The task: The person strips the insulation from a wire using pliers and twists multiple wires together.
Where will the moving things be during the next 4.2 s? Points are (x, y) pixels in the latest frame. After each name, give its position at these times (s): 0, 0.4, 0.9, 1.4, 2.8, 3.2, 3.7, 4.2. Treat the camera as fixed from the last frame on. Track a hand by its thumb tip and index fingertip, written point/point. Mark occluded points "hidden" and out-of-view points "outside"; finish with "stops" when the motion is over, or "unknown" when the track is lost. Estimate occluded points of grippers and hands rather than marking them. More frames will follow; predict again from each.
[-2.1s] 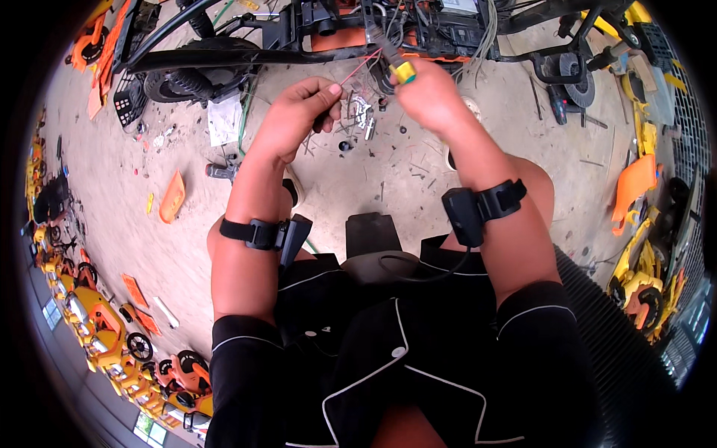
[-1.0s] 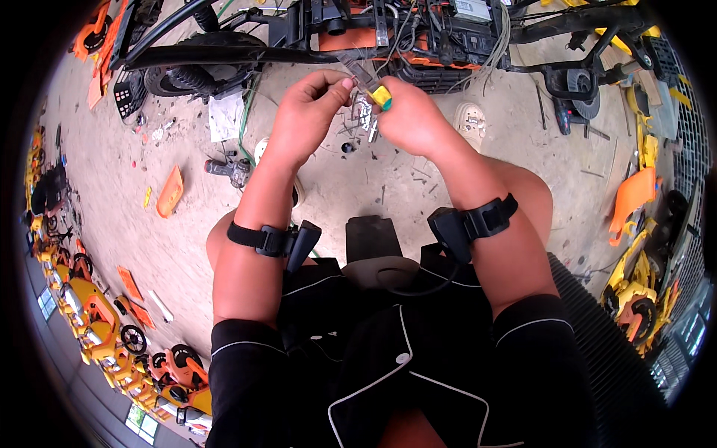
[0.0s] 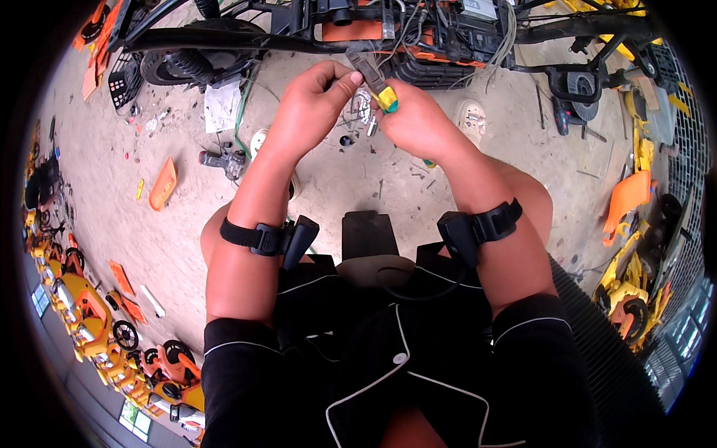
pliers with green and yellow handles: (385, 96) (389, 96) (385, 100) (399, 96) (405, 94) (409, 97) (408, 97) (402, 98)
bunch of thin pink and white wires: (365, 72) (364, 70) (367, 75) (363, 72) (354, 54) (358, 63) (360, 66) (369, 70)
left hand: (358, 76)/(355, 84) (353, 78)/(351, 83) (361, 80)/(356, 89) (342, 80)/(342, 89) (336, 69)/(334, 58) (335, 80)/(339, 67) (337, 82)/(342, 69) (348, 87)/(350, 75)
right hand: (379, 112)/(380, 103) (389, 118)/(379, 102) (380, 114)/(382, 102) (401, 113)/(392, 97) (406, 123)/(388, 101) (407, 114)/(400, 102) (402, 115)/(398, 106) (399, 129)/(381, 108)

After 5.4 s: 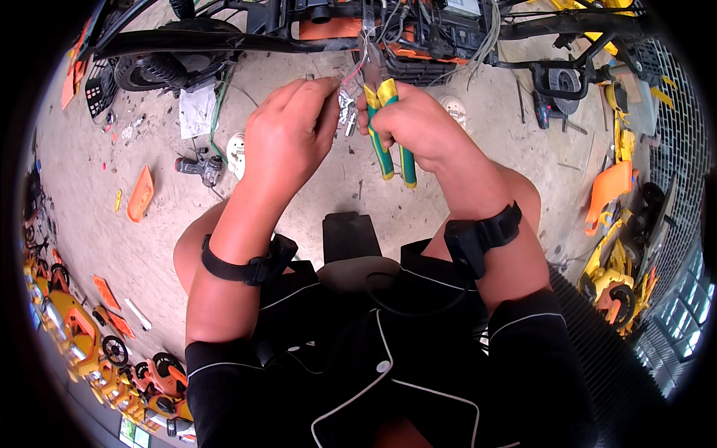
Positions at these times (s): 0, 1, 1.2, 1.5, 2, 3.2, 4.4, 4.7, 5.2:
pliers with green and yellow handles: (382, 97) (377, 106) (380, 105) (385, 104) (390, 103) (366, 121) (375, 119) (401, 104) (443, 94)
bunch of thin pink and white wires: (352, 75) (342, 70) (344, 75) (345, 81) (349, 81) (344, 78) (350, 94) (350, 95) (331, 94)
left hand: (330, 97)/(333, 84) (322, 87)/(323, 83) (324, 90)/(326, 89) (327, 93)/(328, 95) (330, 96)/(333, 101) (329, 88)/(332, 96) (342, 100)/(341, 110) (336, 107)/(337, 117) (310, 112)/(314, 119)
right hand: (378, 131)/(359, 110) (369, 143)/(350, 113) (373, 140)/(355, 109) (382, 132)/(361, 113) (378, 126)/(370, 113) (361, 154)/(345, 127) (367, 138)/(362, 128) (387, 130)/(379, 116) (436, 125)/(421, 99)

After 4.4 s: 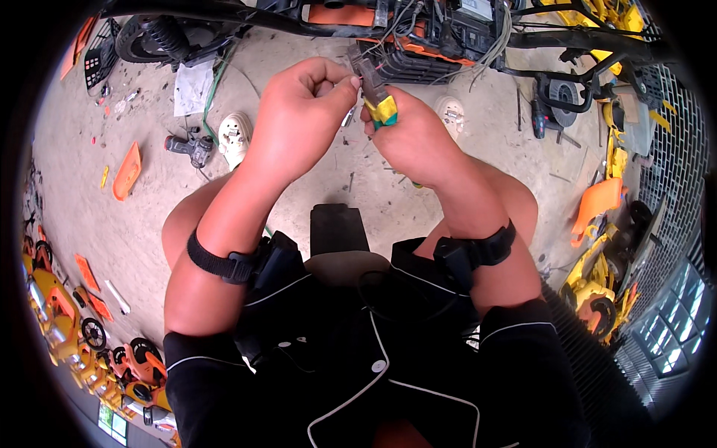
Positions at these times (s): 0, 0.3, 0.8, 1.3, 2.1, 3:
pliers with green and yellow handles: (382, 108) (412, 95) (453, 91) (393, 129) (410, 111) (436, 104)
bunch of thin pink and white wires: (363, 77) (364, 78) (344, 75) (338, 58) (358, 103) (337, 118)
left hand: (355, 82)/(351, 93) (348, 88)/(347, 99) (320, 90)/(323, 98) (321, 74)/(325, 80) (343, 117)/(337, 122) (323, 123)/(323, 131)
right hand: (372, 125)/(368, 115) (395, 120)/(387, 104) (443, 120)/(430, 93) (401, 158)/(376, 137) (402, 127)/(398, 118) (438, 127)/(424, 106)

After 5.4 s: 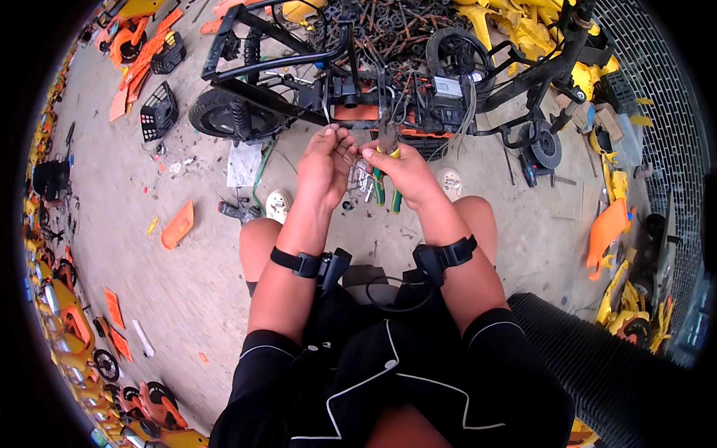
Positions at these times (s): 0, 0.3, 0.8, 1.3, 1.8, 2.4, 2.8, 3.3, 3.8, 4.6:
pliers with green and yellow handles: (388, 156) (388, 160) (385, 154) (399, 153) (385, 165) (382, 164) (383, 160) (380, 160) (380, 159) (411, 145)
bunch of thin pink and white wires: (333, 125) (331, 124) (355, 121) (354, 123) (360, 127) (366, 129) (369, 137) (365, 141) (368, 142) (352, 151)
left hand: (328, 129)/(337, 126) (335, 125)/(343, 123) (355, 129)/(369, 132) (348, 135)/(356, 134) (352, 134)/(359, 139) (362, 136)/(361, 142) (367, 144)/(366, 151) (362, 145)/(360, 152) (365, 146)/(359, 154) (346, 154)/(346, 163)
right hand: (366, 151)/(365, 151) (366, 162)/(368, 162) (368, 148)/(366, 149) (385, 160)/(378, 153) (381, 186)/(372, 170) (377, 186)/(368, 169) (378, 184)/(370, 169) (379, 172)/(377, 166) (378, 172)/(375, 165) (400, 166)/(396, 150)

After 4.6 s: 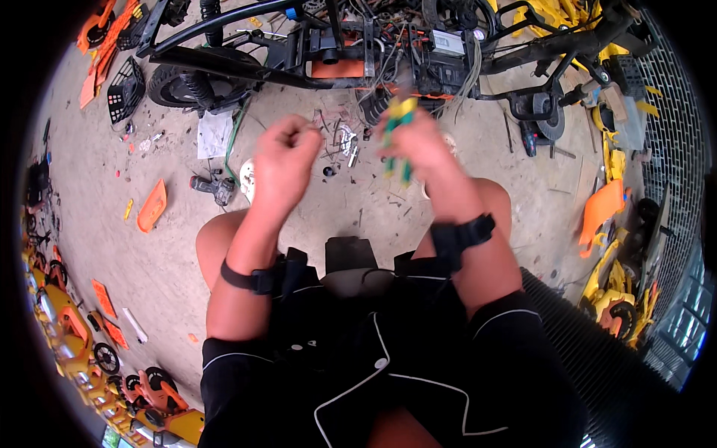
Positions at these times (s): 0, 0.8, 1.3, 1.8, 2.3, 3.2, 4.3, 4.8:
pliers with green and yellow handles: (401, 112) (368, 146) (365, 145) (365, 147) (380, 136) (499, 112) (364, 159) (366, 155)
bunch of thin pink and white wires: (324, 125) (349, 113) (350, 119) (350, 125) (343, 137) (277, 157) (330, 116) (330, 121)
left hand: (315, 129)/(315, 141) (341, 127)/(342, 137) (340, 131)/(338, 140) (339, 135)/(335, 148) (334, 144)/(335, 154) (271, 170)/(279, 174) (323, 131)/(331, 139) (323, 129)/(326, 131)
right hand: (386, 138)/(381, 118) (366, 177)/(351, 147) (369, 167)/(356, 146) (365, 166)/(353, 154) (376, 162)/(363, 141) (464, 136)/(460, 115) (360, 196)/(346, 167) (365, 185)/(351, 164)

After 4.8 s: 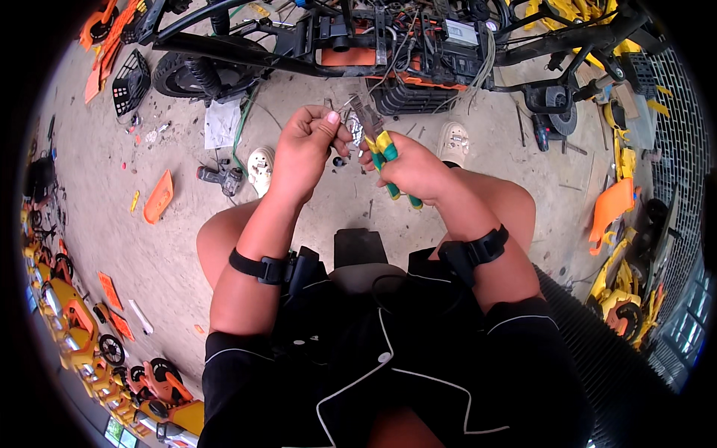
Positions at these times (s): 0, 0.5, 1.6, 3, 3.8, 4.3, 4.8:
pliers with green and yellow handles: (380, 142) (381, 150) (394, 136) (380, 146) (392, 147) (472, 105) (385, 154)
bunch of thin pink and white wires: (344, 105) (343, 106) (366, 124) (356, 131) (357, 139) (343, 134) (353, 117)
left hand: (336, 114)/(339, 117) (340, 114)/(333, 114) (357, 130)/(358, 132) (352, 135)/(353, 143) (342, 153)/(344, 160) (328, 145)/(332, 153) (346, 127)/(352, 136)
right hand: (378, 174)/(364, 152) (379, 187)/(366, 161) (392, 164)/(379, 146) (387, 164)/(372, 152) (392, 171)/(377, 152) (450, 124)/(450, 100) (389, 186)/(373, 161)

